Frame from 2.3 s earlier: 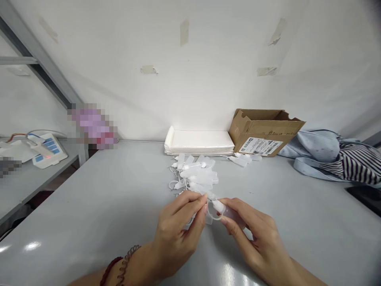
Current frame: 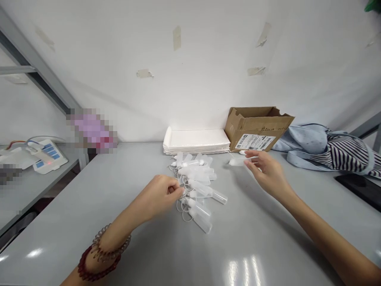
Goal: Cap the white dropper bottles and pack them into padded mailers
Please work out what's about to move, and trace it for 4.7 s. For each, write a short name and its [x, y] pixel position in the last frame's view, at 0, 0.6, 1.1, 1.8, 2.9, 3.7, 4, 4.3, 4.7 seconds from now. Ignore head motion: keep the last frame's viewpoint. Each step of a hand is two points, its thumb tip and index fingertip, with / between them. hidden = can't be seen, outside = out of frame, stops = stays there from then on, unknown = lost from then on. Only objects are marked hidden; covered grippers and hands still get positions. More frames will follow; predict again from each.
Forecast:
white dropper bottle: [239, 161] [231, 174] [225, 185] [225, 189] [227, 188] stops
left hand: [183, 190]/[171, 204] [207, 194]/[204, 179] [199, 185]/[201, 181] [205, 194]/[206, 200] stops
right hand: [245, 160]/[244, 156] [239, 169]/[234, 174] [230, 177]/[231, 191] [233, 182]/[231, 192] [236, 181]/[238, 191] [241, 181]/[242, 189] [241, 185]/[242, 192] [241, 183]/[244, 193] [242, 185]/[244, 194]

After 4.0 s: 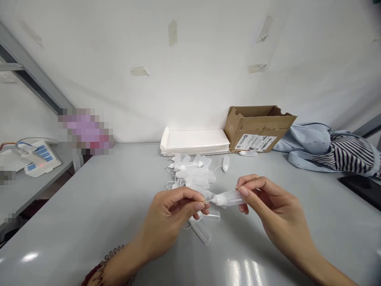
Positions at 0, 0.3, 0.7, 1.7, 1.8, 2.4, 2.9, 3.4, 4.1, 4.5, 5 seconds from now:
left hand: [203, 203]/[207, 210] [204, 201]/[207, 209] [201, 200]/[205, 208] [202, 200]/[206, 208] [202, 200]/[206, 209] [202, 202]/[206, 210] [203, 203]/[207, 211] [198, 198]/[205, 201] [196, 198]/[208, 195] [197, 201]/[211, 194] [197, 203]/[212, 195]
right hand: [242, 190]/[243, 197] [241, 188]/[244, 199] [242, 190]/[245, 200] [244, 192]/[245, 200] [243, 192]/[245, 201] [244, 193]/[246, 202] [241, 199]/[245, 205] [230, 200]/[228, 196] [224, 209]/[218, 200] stops

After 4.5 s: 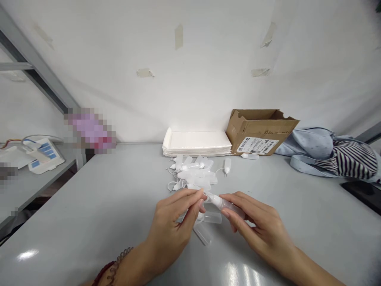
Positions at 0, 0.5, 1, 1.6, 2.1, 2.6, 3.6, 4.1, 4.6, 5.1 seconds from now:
white dropper bottle: [226, 205] [226, 207] [227, 207] [227, 208] [224, 204] [224, 202] [213, 208] [214, 213] stops
white dropper bottle: [227, 165] [227, 165] [227, 165] [227, 165] [227, 165] [227, 165] [229, 167] [237, 173] [240, 174] [240, 177]
left hand: [199, 202]/[213, 196] [200, 204]/[214, 196] [200, 202]/[212, 197] [200, 205]/[213, 199] [199, 206]/[212, 198] [192, 198]/[205, 186] [194, 208]/[194, 219] [168, 170]/[172, 171] [164, 170]/[168, 170] [173, 168]/[174, 161]
right hand: [227, 211]/[218, 200] [226, 213]/[218, 202] [228, 212]/[220, 200] [227, 212]/[219, 202] [226, 212]/[217, 203] [224, 206]/[216, 198] [239, 176]/[223, 167] [243, 177]/[228, 169] [242, 176]/[231, 172] [240, 179]/[232, 172]

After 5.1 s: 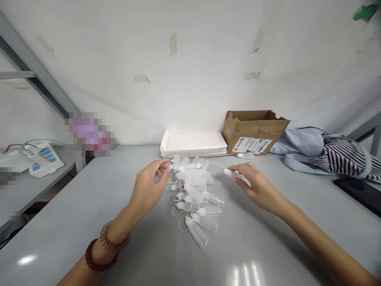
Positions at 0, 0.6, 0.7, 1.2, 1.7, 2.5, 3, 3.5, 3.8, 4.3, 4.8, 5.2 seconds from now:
white dropper bottle: [235, 176] [219, 197] [218, 199] [217, 207] [217, 208] [218, 211] [220, 210] [220, 209] [219, 209] [220, 210] [222, 214] [221, 214]
left hand: [170, 168]/[171, 162] [192, 190]/[200, 188] [195, 194]/[202, 193] [200, 202]/[211, 201] [200, 202]/[211, 202] [201, 206]/[213, 206] [201, 205]/[214, 203] [201, 207]/[211, 206] [201, 207]/[210, 205] [201, 208]/[210, 206] [201, 212]/[211, 218] [204, 212]/[213, 214]
right hand: [234, 177]/[227, 172] [222, 199]/[211, 192] [221, 200]/[211, 196] [218, 209]/[209, 205] [221, 210]/[211, 207] [223, 215]/[211, 210] [224, 212]/[212, 210] [223, 210]/[211, 208] [224, 211]/[211, 208] [220, 211]/[209, 213] [217, 211]/[209, 219] [217, 205]/[215, 207]

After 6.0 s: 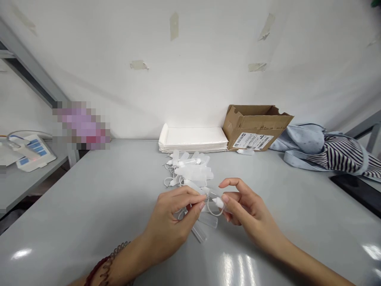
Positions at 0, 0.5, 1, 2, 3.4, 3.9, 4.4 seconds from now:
white dropper bottle: [226, 206] [225, 206] [225, 206] [185, 155] [183, 160] stops
white dropper bottle: [246, 152] [246, 152] [246, 152] [246, 153] [223, 187] [222, 191] [218, 193]
left hand: [202, 203]/[214, 210] [202, 203]/[215, 209] [201, 203]/[211, 209] [178, 165]/[177, 163] [192, 184]/[200, 184] [190, 180]/[193, 181] [197, 191]/[201, 186]
right hand: [222, 193]/[220, 190] [220, 193]/[219, 192] [221, 193]/[219, 195] [249, 160]/[242, 151] [226, 192]/[217, 182] [225, 195]/[216, 186] [223, 199]/[214, 188]

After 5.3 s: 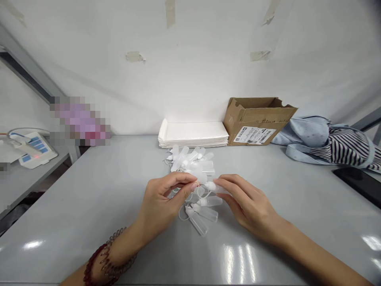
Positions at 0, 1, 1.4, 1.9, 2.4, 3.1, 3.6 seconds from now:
left hand: [195, 185]/[198, 183] [195, 185]/[201, 181] [194, 187]/[206, 179] [196, 190]/[210, 186] [197, 192]/[212, 187] stops

